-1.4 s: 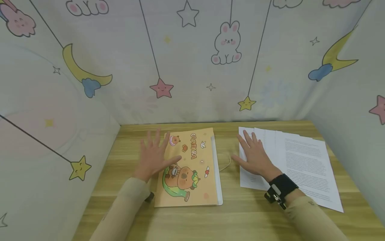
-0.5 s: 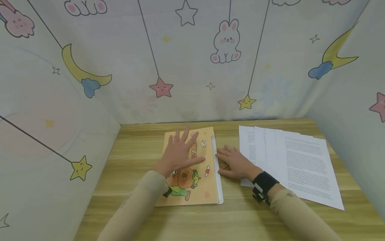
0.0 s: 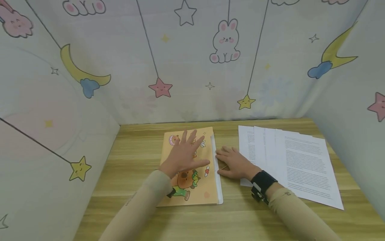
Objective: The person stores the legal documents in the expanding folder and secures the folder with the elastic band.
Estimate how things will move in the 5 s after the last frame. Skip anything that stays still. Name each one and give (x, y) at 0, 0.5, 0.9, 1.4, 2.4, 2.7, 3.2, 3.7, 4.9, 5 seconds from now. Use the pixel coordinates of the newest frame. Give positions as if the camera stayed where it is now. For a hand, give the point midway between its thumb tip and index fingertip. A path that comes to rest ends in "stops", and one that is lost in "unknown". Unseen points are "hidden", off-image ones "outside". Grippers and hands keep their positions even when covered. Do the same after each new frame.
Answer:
left hand: (203, 148) (211, 154) (216, 158) (215, 158) (206, 152) (204, 149) (199, 147) (194, 144) (184, 142) (183, 142)

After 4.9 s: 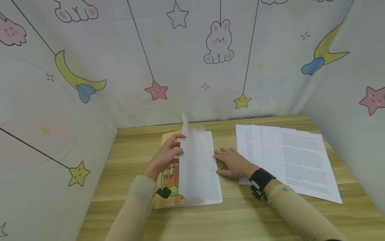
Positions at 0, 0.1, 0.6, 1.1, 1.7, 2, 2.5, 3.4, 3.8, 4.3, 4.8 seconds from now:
left hand: (181, 143) (181, 143) (177, 142) (176, 143) (174, 143) (173, 143) (173, 143) (173, 143) (175, 142) stops

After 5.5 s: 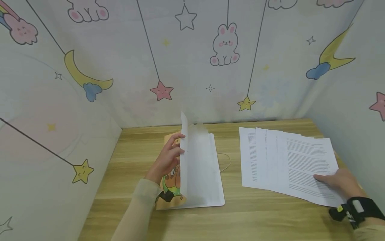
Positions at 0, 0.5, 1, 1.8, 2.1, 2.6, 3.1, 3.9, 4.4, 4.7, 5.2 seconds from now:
printed white document sheet: (309, 167) (309, 167) (309, 163) (309, 157) (301, 151) (288, 144) (273, 141) (255, 139) (244, 139) (236, 142) (227, 148)

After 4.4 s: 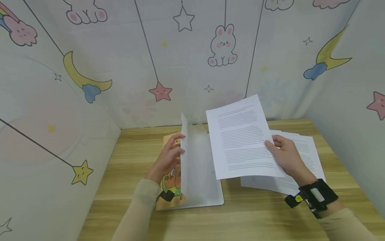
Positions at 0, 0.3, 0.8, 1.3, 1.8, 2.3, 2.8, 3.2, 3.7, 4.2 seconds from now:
printed white document sheet: (242, 139) (235, 141) (226, 148) (223, 151) (220, 152) (214, 152) (209, 154) (206, 155) (203, 155) (201, 156)
right hand: (260, 139) (253, 139) (243, 143) (238, 145) (235, 144) (230, 144) (224, 147) (220, 148) (216, 150) (214, 150)

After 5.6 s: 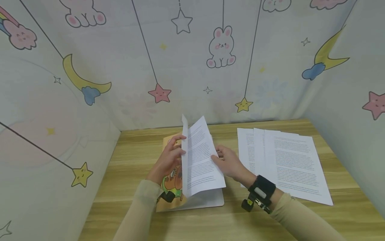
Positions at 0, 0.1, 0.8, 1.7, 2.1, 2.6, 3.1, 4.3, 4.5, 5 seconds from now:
right hand: (207, 153) (207, 153) (206, 152) (205, 152) (204, 152) (201, 153) (197, 156) stops

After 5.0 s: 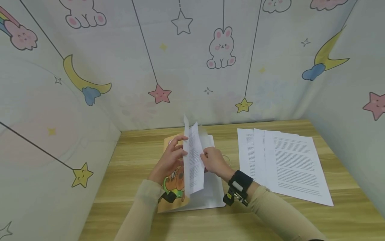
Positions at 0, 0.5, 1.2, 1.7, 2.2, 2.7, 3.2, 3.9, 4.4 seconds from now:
right hand: (197, 156) (200, 154) (214, 148) (247, 150) (278, 155) (300, 170) (304, 172) stops

